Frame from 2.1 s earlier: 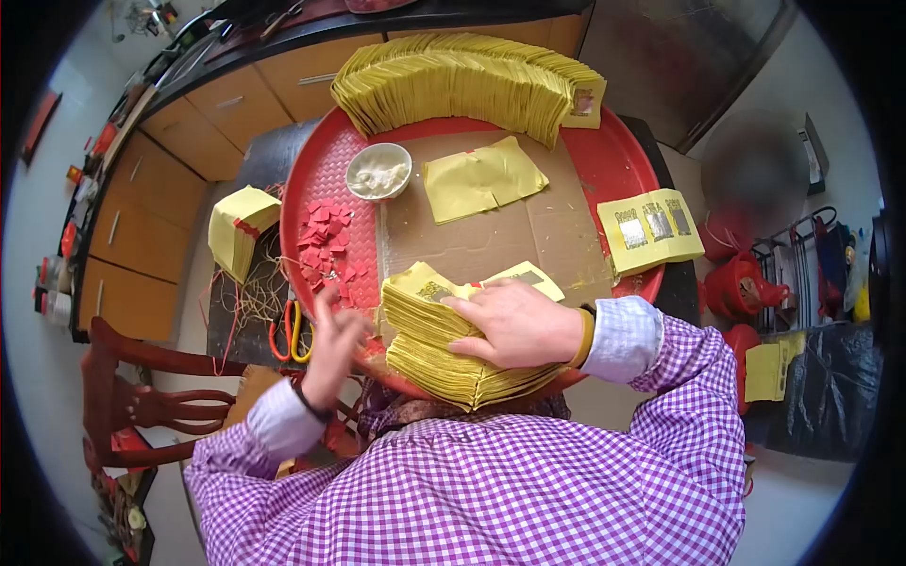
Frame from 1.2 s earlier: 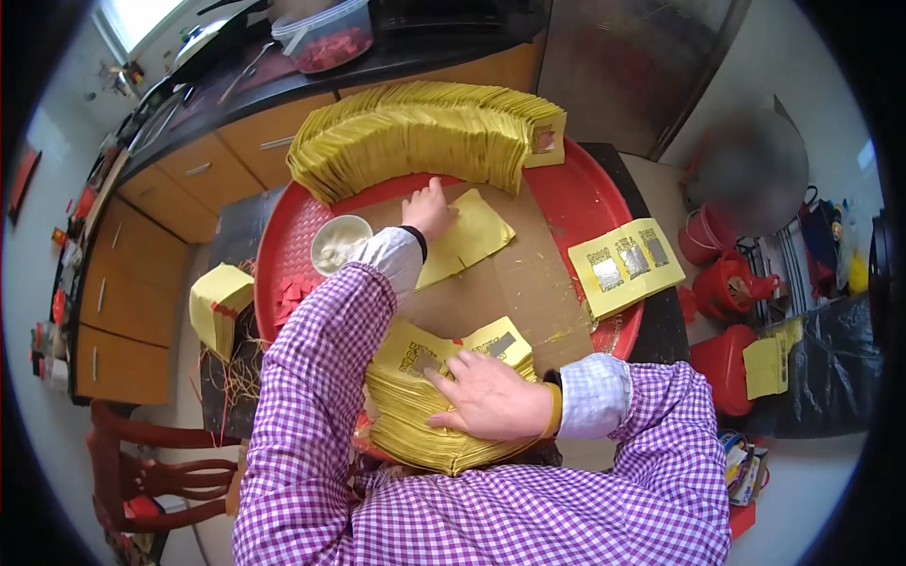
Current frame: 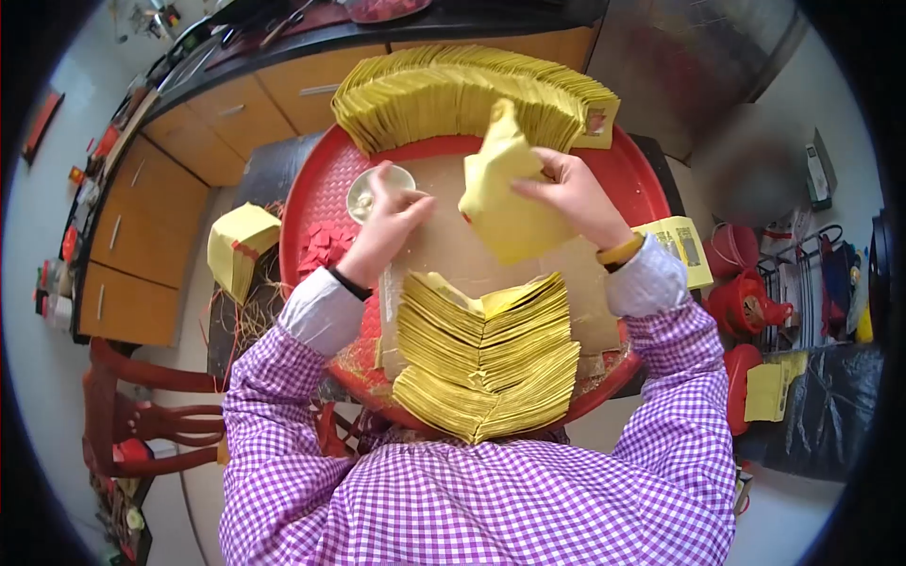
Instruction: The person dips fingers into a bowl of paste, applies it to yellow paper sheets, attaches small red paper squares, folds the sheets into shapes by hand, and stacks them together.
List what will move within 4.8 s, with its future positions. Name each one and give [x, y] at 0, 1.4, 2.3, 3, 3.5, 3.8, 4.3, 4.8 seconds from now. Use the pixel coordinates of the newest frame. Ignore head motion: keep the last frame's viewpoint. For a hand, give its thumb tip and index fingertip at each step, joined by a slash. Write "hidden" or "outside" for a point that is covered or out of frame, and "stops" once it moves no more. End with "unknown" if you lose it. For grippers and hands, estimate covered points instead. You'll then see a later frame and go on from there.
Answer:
yellow paper sheet with red tab: [510, 195] [466, 284] [488, 292] [496, 297] [513, 285] [503, 281] [497, 259] [504, 278]
left hand: [417, 203]/[408, 177] [379, 227]/[376, 194] [461, 285]/[465, 242] [480, 326]/[493, 321] [494, 281]/[488, 273] [490, 264]/[489, 243] [469, 241]/[477, 205] [485, 251]/[495, 205]
right hand: [515, 188]/[506, 169] [477, 300]/[492, 279] [534, 291]/[533, 292] [539, 342]/[538, 334] [534, 273]/[538, 254] [516, 262]/[515, 240] [520, 246]/[516, 225] [515, 267]/[510, 252]

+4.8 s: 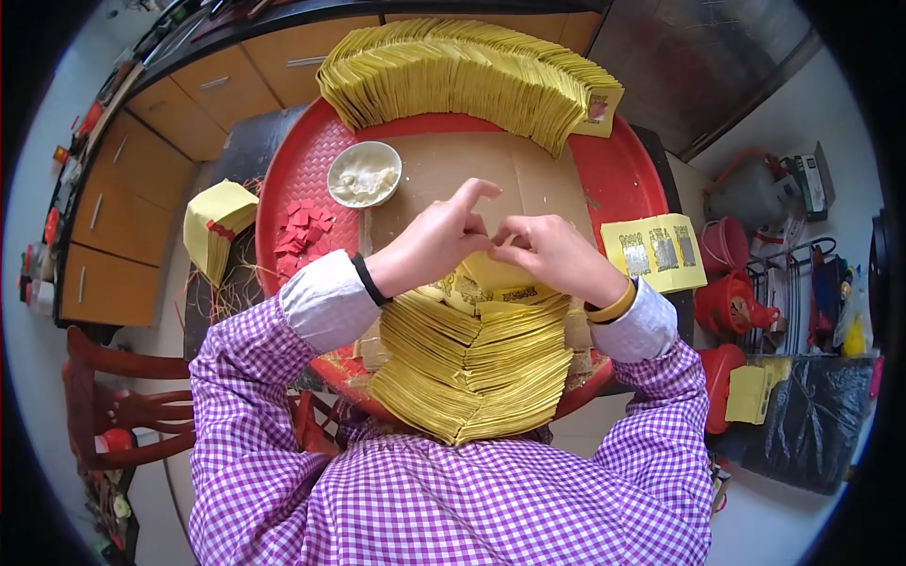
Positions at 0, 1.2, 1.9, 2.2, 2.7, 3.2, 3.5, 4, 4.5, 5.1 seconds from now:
yellow paper sheet with red tab: [493, 269] [512, 205] [512, 205] [512, 205] [512, 205] [512, 205] [512, 205] [512, 205] [512, 205] hidden
yellow paper sheet with red tab: [478, 296] [473, 272] [478, 298] [492, 293] [498, 299] [494, 299] [507, 283] [500, 275] [482, 246] [508, 219]
left hand: [475, 240]/[488, 191] [438, 268]/[467, 244] [455, 303]/[475, 240] [480, 308]/[498, 244] [472, 264]/[476, 232] [487, 339]/[495, 323] [483, 280]/[481, 269] [480, 261]/[481, 234] [463, 238]/[468, 193] [475, 311]/[485, 310]
right hand: [506, 259]/[502, 242] [503, 306]/[504, 281] [512, 321]/[513, 312] [513, 303]/[518, 302] [512, 358]/[500, 330] [534, 333]/[534, 320] [529, 290]/[534, 267] [506, 264]/[508, 244] [507, 251]/[506, 225] [518, 204]/[522, 197]

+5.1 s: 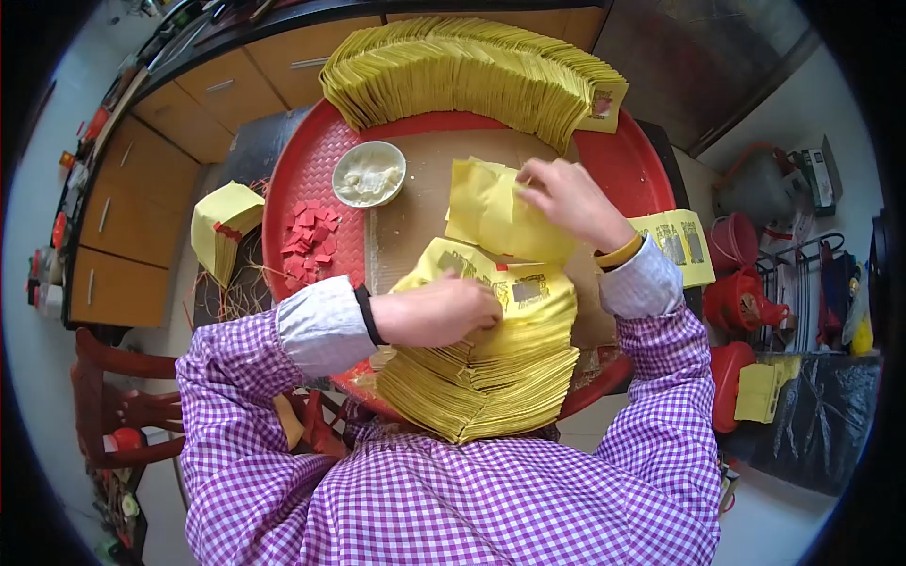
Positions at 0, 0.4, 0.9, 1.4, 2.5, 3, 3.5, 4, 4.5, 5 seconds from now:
yellow paper sheet with red tab: [512, 216] [512, 190] [512, 190] hidden hidden hidden hidden hidden hidden hidden
yellow paper sheet with red tab: [498, 283] [498, 269] [491, 248] [505, 222] [507, 193] [507, 193] hidden hidden hidden hidden
yellow paper sheet with red tab: hidden hidden [491, 287] [503, 287] [504, 283] [509, 254] [498, 241] [501, 261] [505, 209] [503, 181]
yellow paper sheet with red tab: hidden hidden hidden hidden hidden hidden [494, 290] [494, 290] [506, 269] [498, 246]
left hand: [480, 309]/[490, 308] [493, 261]/[488, 251] [475, 237]/[479, 206] [484, 297]/[490, 294] [473, 270]/[479, 252] [482, 245]/[490, 224] [467, 233]/[475, 187] [486, 245]/[499, 199] [480, 275]/[476, 274] [471, 246]/[476, 219]
right hand: [522, 201]/[526, 194] [516, 255]/[517, 236] [519, 252]/[517, 227] [523, 198]/[529, 193] [516, 257]/[516, 238] [523, 233]/[527, 213] [520, 227]/[521, 208] [512, 249]/[511, 240] [523, 188]/[528, 167] [520, 231]/[517, 208]

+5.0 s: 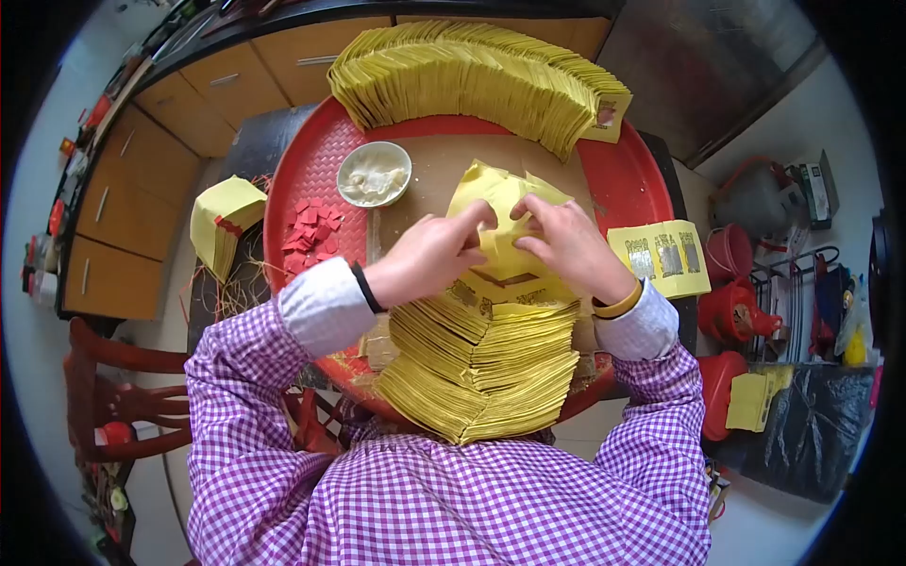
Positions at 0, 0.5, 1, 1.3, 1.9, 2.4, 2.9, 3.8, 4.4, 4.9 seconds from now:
yellow paper sheet with red tab: [504, 250] [504, 268] [511, 216] [511, 216] [511, 216] [511, 216] hidden hidden hidden hidden
yellow paper sheet with red tab: hidden hidden [496, 295] [500, 289] [503, 283] [500, 264] [502, 279] [513, 197] hidden hidden
yellow paper sheet with red tab: hidden hidden hidden hidden hidden hidden hidden [498, 268] [500, 269] [511, 206]
left hand: [476, 249]/[482, 222] [490, 243]/[501, 196] [492, 259]/[491, 230] [491, 269]/[489, 249] [499, 276]/[496, 262] [489, 257]/[495, 236] [491, 252]/[501, 217] [486, 240]/[489, 219] [489, 248]/[500, 214] [492, 274]/[489, 264]
right hand: [524, 237]/[522, 213] [515, 255]/[518, 246] [529, 310]/[530, 300] [529, 285]/[536, 283] [526, 272]/[533, 267] [520, 250]/[522, 227] [517, 270]/[516, 258] [522, 253]/[522, 232] [518, 262]/[524, 258] [513, 262]/[513, 236]

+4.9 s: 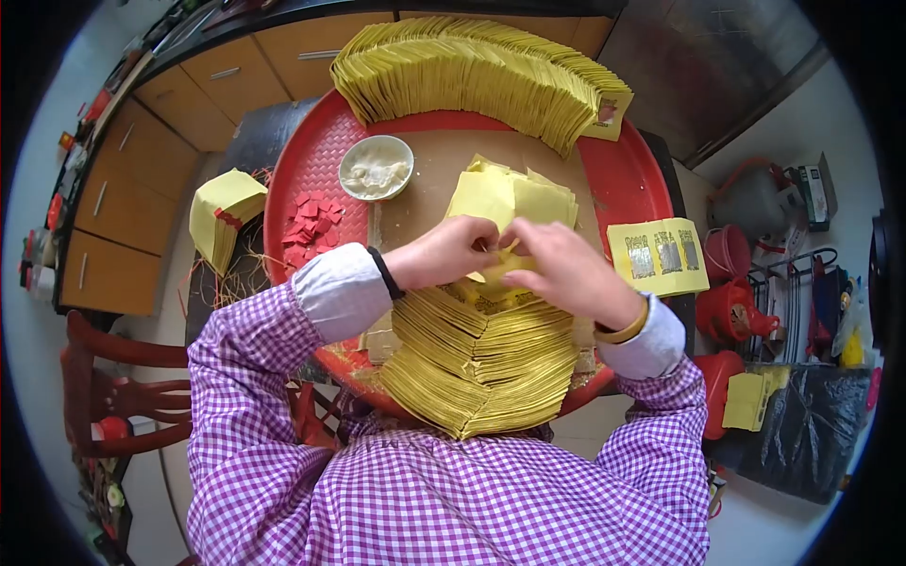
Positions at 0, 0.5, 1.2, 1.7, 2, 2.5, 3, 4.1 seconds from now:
yellow paper sheet with red tab: [498, 269] [498, 263] [510, 200] hidden hidden hidden hidden hidden
yellow paper sheet with red tab: hidden hidden [497, 271] [495, 261] [506, 232] [509, 197] hidden hidden
yellow paper sheet with red tab: hidden hidden hidden hidden [506, 294] [496, 273] [498, 277] [513, 196]
left hand: [494, 268]/[490, 258] [486, 258]/[494, 224] [492, 275]/[488, 267] [475, 255]/[485, 223] [473, 251]/[493, 232] [479, 251]/[481, 241] [485, 253]/[497, 217] [477, 252]/[482, 221]
right hand: [515, 256]/[515, 230] [517, 268]/[515, 245] [508, 267]/[510, 241] [516, 268]/[514, 246] [525, 237]/[535, 242] [510, 261]/[511, 238] [520, 267]/[519, 258] [520, 269]/[518, 251]

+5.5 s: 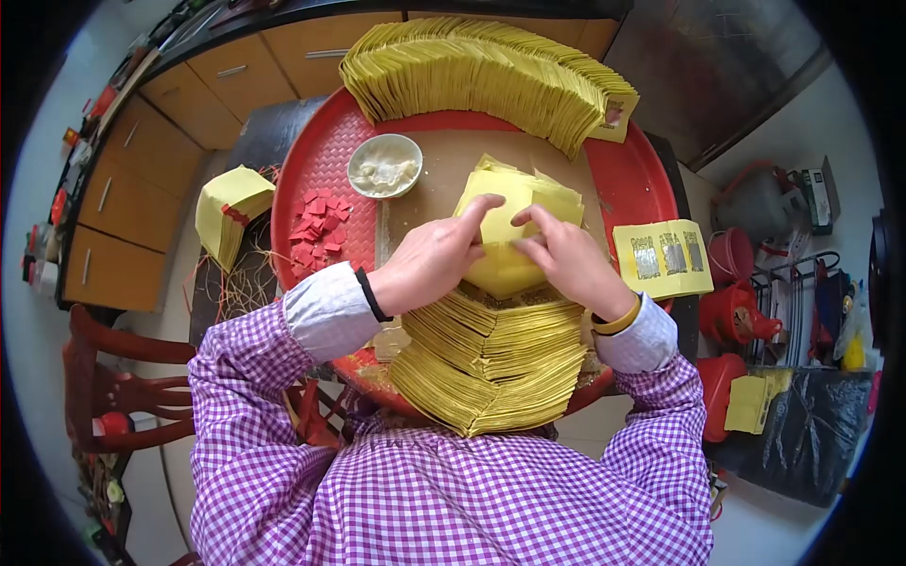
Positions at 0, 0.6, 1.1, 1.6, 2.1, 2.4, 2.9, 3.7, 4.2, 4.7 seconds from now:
yellow paper sheet with red tab: [504, 258] [513, 215] [513, 215] hidden hidden hidden hidden hidden hidden hidden
yellow paper sheet with red tab: hidden [501, 285] [503, 255] [515, 249] [518, 198] [518, 198] hidden hidden hidden hidden
yellow paper sheet with red tab: hidden hidden hidden hidden [504, 274] [506, 262] [503, 262] [519, 257] [532, 230] [520, 215]
left hand: [485, 261]/[494, 213] [495, 321]/[511, 304] [477, 244]/[486, 201] [487, 249]/[507, 231] [497, 265]/[496, 256] [480, 261]/[490, 234] [474, 240]/[488, 190] [525, 234]/[539, 187] [527, 206]/[540, 163] [490, 336]/[497, 327]
right hand: [525, 247]/[525, 233] [535, 267]/[539, 258] [527, 260]/[526, 230] [533, 239]/[536, 240] [518, 272]/[525, 248] [526, 263]/[529, 237] [542, 254]/[533, 231] [544, 245]/[540, 220] [563, 232]/[563, 213] [537, 304]/[523, 282]

